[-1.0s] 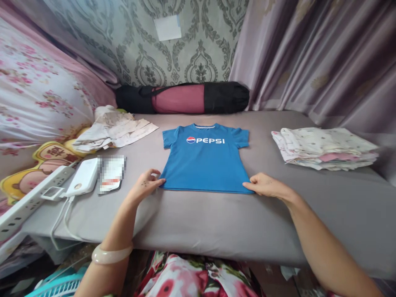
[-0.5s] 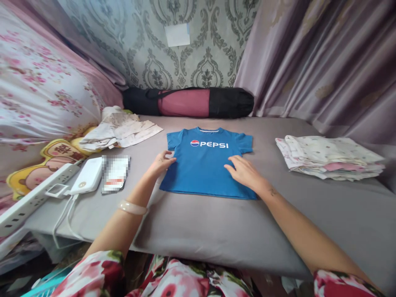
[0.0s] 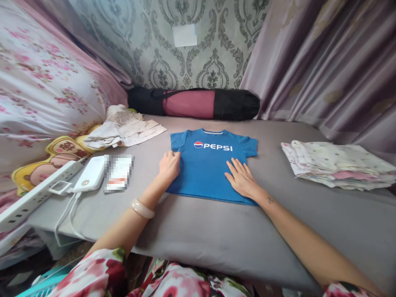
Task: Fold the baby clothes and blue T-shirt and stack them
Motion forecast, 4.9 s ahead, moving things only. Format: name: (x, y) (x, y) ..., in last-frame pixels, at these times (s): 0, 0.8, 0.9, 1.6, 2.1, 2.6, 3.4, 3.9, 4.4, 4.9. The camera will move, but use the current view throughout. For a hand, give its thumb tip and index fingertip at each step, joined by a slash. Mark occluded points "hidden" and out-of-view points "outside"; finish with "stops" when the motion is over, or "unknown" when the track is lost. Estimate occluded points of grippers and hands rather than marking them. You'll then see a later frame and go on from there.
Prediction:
left hand: (178, 160)/(181, 156) (187, 175)/(187, 164) (189, 172)/(188, 165) (244, 152)/(245, 153) (261, 150)/(256, 147) (252, 147)/(254, 144) (233, 135)/(229, 136) (225, 138)/(218, 134) (224, 146)/(225, 138) (221, 146)/(223, 138)
right hand: (227, 174)/(228, 163) (234, 176)/(237, 165) (237, 174)/(236, 164) (250, 177)/(251, 183) (249, 187)/(253, 194) (250, 194)/(257, 197) (246, 195)/(247, 191) (238, 193)/(234, 197) (231, 166)/(232, 156) (231, 145)/(232, 141)

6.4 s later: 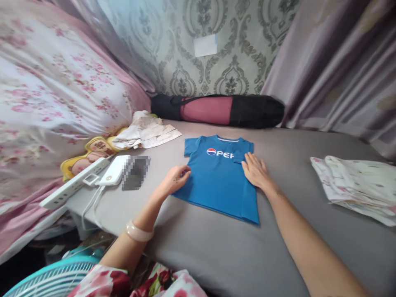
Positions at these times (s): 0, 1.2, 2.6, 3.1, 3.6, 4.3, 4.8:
left hand: (190, 173)/(194, 173) (171, 163)/(171, 165) (236, 149)/(239, 145) (237, 152)/(242, 154) (216, 160)/(219, 154) (206, 175)/(205, 165) (206, 175)/(200, 164)
right hand: (243, 163)/(245, 155) (238, 165)/(242, 157) (249, 161)/(249, 156) (253, 159)/(252, 156) (254, 159)/(252, 156) (231, 146)/(240, 143) (231, 146)/(240, 144)

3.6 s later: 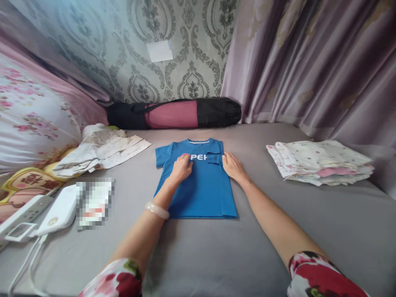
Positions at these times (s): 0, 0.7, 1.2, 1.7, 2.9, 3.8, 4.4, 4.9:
left hand: (191, 164)/(193, 157) (184, 181)/(181, 172) (183, 182)/(176, 172) (183, 182)/(176, 172) (182, 182)/(175, 173) (175, 181)/(173, 175) (174, 180)/(173, 176) (170, 179)/(168, 173)
right hand: (225, 156)/(223, 153) (203, 148)/(211, 143) (203, 147)/(211, 143) (205, 144)/(210, 140) (212, 178)/(215, 167) (211, 171)/(210, 166) (211, 157)/(209, 155) (219, 149)/(216, 147)

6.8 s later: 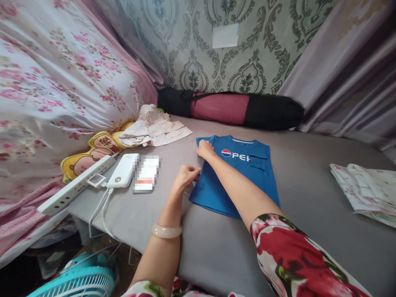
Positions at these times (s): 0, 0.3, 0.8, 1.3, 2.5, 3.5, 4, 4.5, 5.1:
blue Pepsi T-shirt: (234, 175) (235, 177) (240, 179) (244, 180) (242, 177) (243, 178) (243, 178) (240, 179) (239, 179)
left hand: (201, 169)/(199, 177) (205, 173)/(201, 178) (216, 177)/(211, 181) (220, 176)/(214, 183) (229, 202)/(222, 180) (228, 200)/(222, 180) (224, 170)/(219, 177) (221, 148)/(224, 147) (222, 145)/(225, 142)
right hand: (195, 150)/(196, 146) (204, 143)/(205, 143) (227, 142)/(227, 140) (234, 152)/(235, 144) (218, 147)/(220, 139) (220, 154)/(224, 147) (223, 152)/(223, 148) (244, 149)/(242, 144) (241, 150)/(237, 149)

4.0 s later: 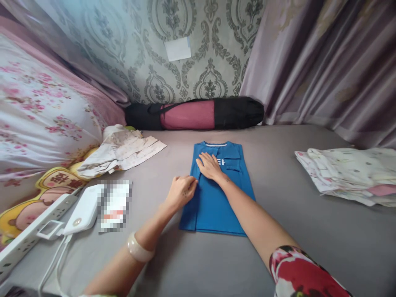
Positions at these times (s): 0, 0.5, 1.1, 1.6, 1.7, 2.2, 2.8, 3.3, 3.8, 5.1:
left hand: (198, 181)/(196, 188) (196, 156)/(199, 154) (197, 153)/(200, 149) (197, 153)/(201, 149) (196, 153)/(200, 149) (198, 151)/(200, 146) (196, 150)/(200, 147) (190, 148)/(194, 145) (197, 151)/(202, 149) (183, 160)/(183, 156)
right hand: (198, 160)/(199, 155) (217, 153)/(215, 148) (215, 154)/(212, 153) (205, 157)/(198, 153) (204, 159)/(196, 154) (200, 161)/(196, 161) (197, 163)/(200, 155) (192, 166)/(195, 156) (193, 166)/(196, 157) (192, 155)/(196, 148)

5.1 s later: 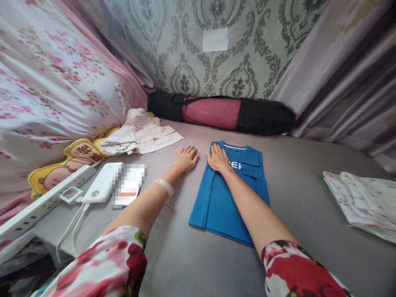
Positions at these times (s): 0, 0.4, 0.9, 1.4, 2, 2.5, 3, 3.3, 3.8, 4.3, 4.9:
left hand: (199, 156)/(199, 152) (198, 155)/(199, 153) (195, 155)/(193, 157) (196, 181)/(196, 170) (212, 200)/(209, 182) (221, 222)/(217, 197) (225, 242)/(225, 212) (225, 241)/(225, 221) (224, 234)/(222, 228) (194, 219)/(203, 214) (200, 200)/(201, 195)
right hand: (208, 153)/(213, 146) (208, 159)/(213, 151) (206, 168)/(210, 158) (251, 193)/(251, 177) (250, 202)/(253, 187) (239, 220)/(242, 199) (231, 236)/(227, 213) (232, 240)/(226, 218) (243, 236)/(234, 217) (276, 246)/(257, 231) (269, 222)/(264, 215)

